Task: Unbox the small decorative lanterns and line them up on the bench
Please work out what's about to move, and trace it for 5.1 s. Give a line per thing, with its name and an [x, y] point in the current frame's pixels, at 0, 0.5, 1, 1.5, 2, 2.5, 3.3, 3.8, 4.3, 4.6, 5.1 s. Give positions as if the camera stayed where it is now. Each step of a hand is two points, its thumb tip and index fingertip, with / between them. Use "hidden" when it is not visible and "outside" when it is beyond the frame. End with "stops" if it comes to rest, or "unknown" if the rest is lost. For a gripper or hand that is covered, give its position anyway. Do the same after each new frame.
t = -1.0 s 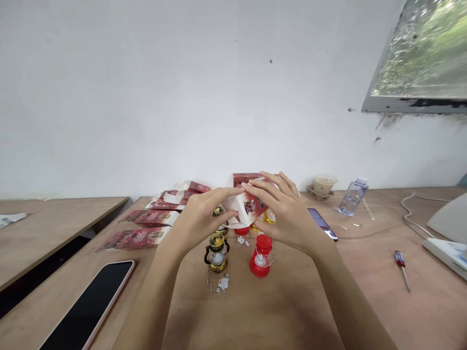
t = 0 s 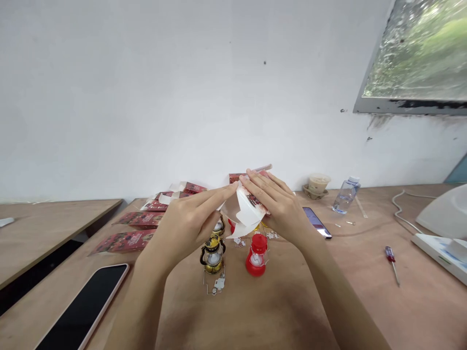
red Christmas lantern box: [250, 202] [248, 202] [244, 185] [250, 197] [238, 188] [241, 197] [232, 206] [220, 202] [174, 213] [153, 218] [152, 218]
thin wire lantern handle: [264, 259] [264, 259] [264, 259] [264, 259] [264, 259] [264, 259] [264, 259] [264, 259] [264, 259] [266, 258] [262, 246]
left hand: [212, 205]/[240, 186] [218, 220]/[235, 187] [255, 217]/[241, 187] [248, 217]/[246, 203] [239, 202]/[226, 179] [249, 225]/[233, 189] [232, 211]/[225, 203] [208, 207]/[202, 201] unknown
right hand: [260, 199]/[240, 178] [260, 202]/[245, 192] [260, 195]/[261, 159] [242, 209]/[248, 195] [248, 200]/[277, 156] [259, 200]/[276, 172] [254, 199]/[262, 180] [260, 190]/[265, 175] [269, 250]/[260, 237] [266, 255]/[257, 241] [261, 234]/[260, 243]

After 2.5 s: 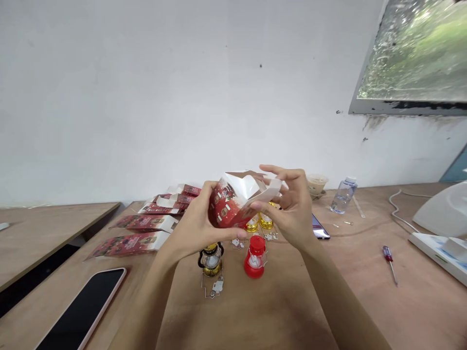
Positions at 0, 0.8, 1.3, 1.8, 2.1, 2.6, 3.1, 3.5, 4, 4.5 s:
red Christmas lantern box: [237, 199] [228, 208] [216, 204] [171, 216] [151, 221] stops
small red lantern: [255, 257] [255, 257] [255, 257] [255, 257] [255, 256] [249, 257] [255, 279] [252, 278] [258, 283] [257, 276]
thin wire lantern handle: [263, 261] [263, 261] [263, 261] [263, 261] [263, 260] [259, 248] [267, 265] [267, 262] [277, 274] [277, 269]
small white battery cover: hidden hidden hidden hidden hidden [239, 272] [245, 295] [237, 289] hidden hidden
left hand: [245, 228]/[229, 192] [229, 214]/[222, 205] [205, 209]/[198, 204] unknown
right hand: [255, 202]/[271, 174] [250, 201]/[258, 182] [256, 192]/[261, 177] [266, 252]/[257, 239] [264, 257]/[255, 243] [259, 236]/[258, 245] [275, 262]/[274, 258] [270, 272]/[274, 282] [275, 254]/[278, 275] [276, 258]/[274, 273]

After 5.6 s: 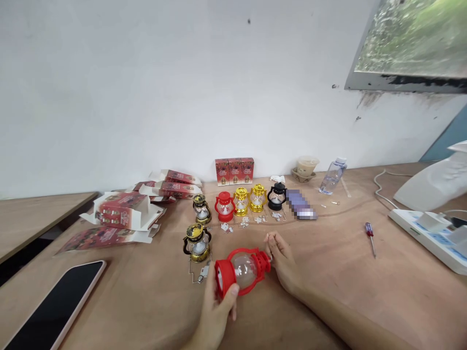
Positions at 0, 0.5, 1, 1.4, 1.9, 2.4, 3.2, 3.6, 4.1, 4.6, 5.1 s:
small red lantern: [242, 271] [246, 291] [250, 318] [225, 275] [225, 275] [222, 272] [222, 275] [223, 276] [224, 279] [223, 280] [222, 277]
thin wire lantern handle: [269, 249] [264, 243] [224, 265] [238, 251] stops
small white battery cover: [219, 280] [224, 278] [229, 276] [233, 275] [237, 275] [231, 271] [233, 275] [233, 276] [236, 279] [235, 278] [234, 274]
right hand: [269, 235]/[265, 245] [260, 242]/[264, 251] [221, 277]/[224, 267] [253, 249]/[247, 238] [245, 269]/[239, 269] [250, 266]/[245, 269] [248, 258]/[239, 255] [240, 274]/[231, 271] [243, 274]/[235, 275] [242, 275]/[233, 270] [239, 280]/[236, 277]

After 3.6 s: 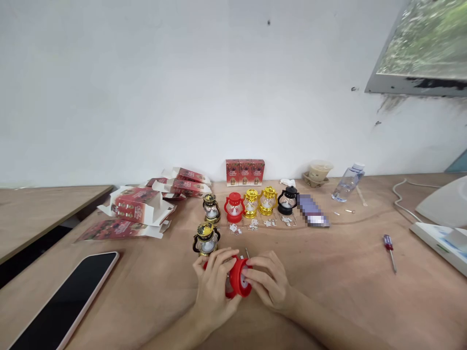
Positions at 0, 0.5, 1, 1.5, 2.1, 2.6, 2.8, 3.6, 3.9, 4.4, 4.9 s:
small white battery cover: [244, 278] [247, 281] [246, 280] [245, 276] [244, 273] [244, 268] [243, 270] [243, 273] stops
left hand: [236, 275]/[240, 265] [238, 282]/[242, 267] [239, 285]/[242, 266] [240, 279]/[241, 265] [233, 278]/[236, 264] [232, 271]/[237, 262] [231, 270]/[235, 260] [235, 271]/[236, 261] [235, 273]/[237, 264] [232, 272]/[237, 264] [226, 277]/[237, 262]
right hand: [251, 277]/[243, 273] [254, 277]/[246, 277] [253, 277]/[245, 272] [250, 283]/[248, 279] [248, 279]/[246, 284] [248, 278]/[245, 280] [249, 277]/[245, 280] [243, 280]/[243, 263] [243, 280]/[243, 266] [246, 276]/[241, 265] [251, 265]/[241, 267]

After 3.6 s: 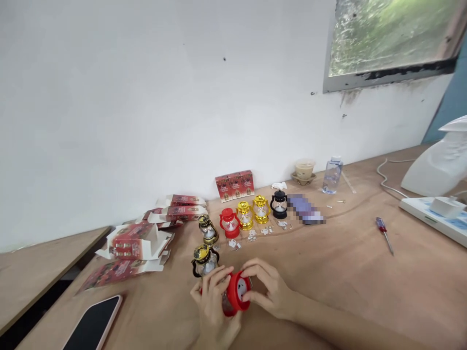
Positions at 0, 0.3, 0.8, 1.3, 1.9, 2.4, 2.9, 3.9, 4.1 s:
left hand: [235, 290]/[233, 279] [235, 291]/[235, 282] [231, 292]/[234, 282] [227, 299]/[234, 280] [241, 301]/[232, 277] [235, 291]/[233, 273] [233, 296]/[233, 273] [236, 297]/[236, 273] [237, 296]/[234, 272]
right hand: [242, 298]/[240, 280] [242, 297]/[241, 282] [245, 293]/[239, 282] [249, 280]/[241, 285] [247, 272]/[236, 258] [251, 283]/[245, 281] [248, 283]/[243, 285] [250, 280]/[241, 279] [248, 280]/[240, 280]

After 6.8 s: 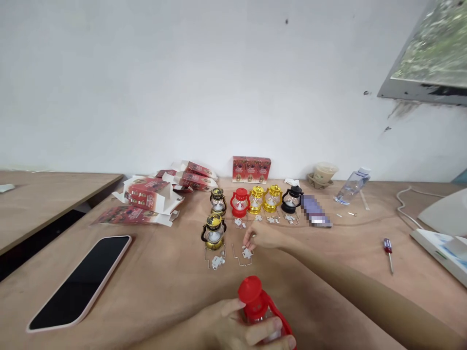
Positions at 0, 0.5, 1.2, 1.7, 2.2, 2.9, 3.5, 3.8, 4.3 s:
small red lantern: [263, 316] [262, 308] [262, 299] [265, 252] [240, 226] stops
red Christmas lantern box: [239, 169] [239, 169] [239, 169] [239, 169] [239, 169] [239, 169] [239, 169] [237, 170] [238, 158]
left hand: [261, 337]/outside [275, 337]/[287, 341] [275, 329]/[285, 328] [277, 338]/[290, 334] [269, 318]/[271, 319] [256, 293]/[253, 286] [266, 310]/[268, 308] [265, 311]/[266, 310] [261, 312]/[266, 310]
right hand: [251, 243]/[245, 248] [242, 246]/[236, 251] [241, 230]/[239, 243] [258, 234]/[253, 228] [238, 211]/[237, 207] [246, 223]/[239, 206] [249, 172]/[243, 163] [243, 172]/[239, 158] [237, 162]/[242, 145]

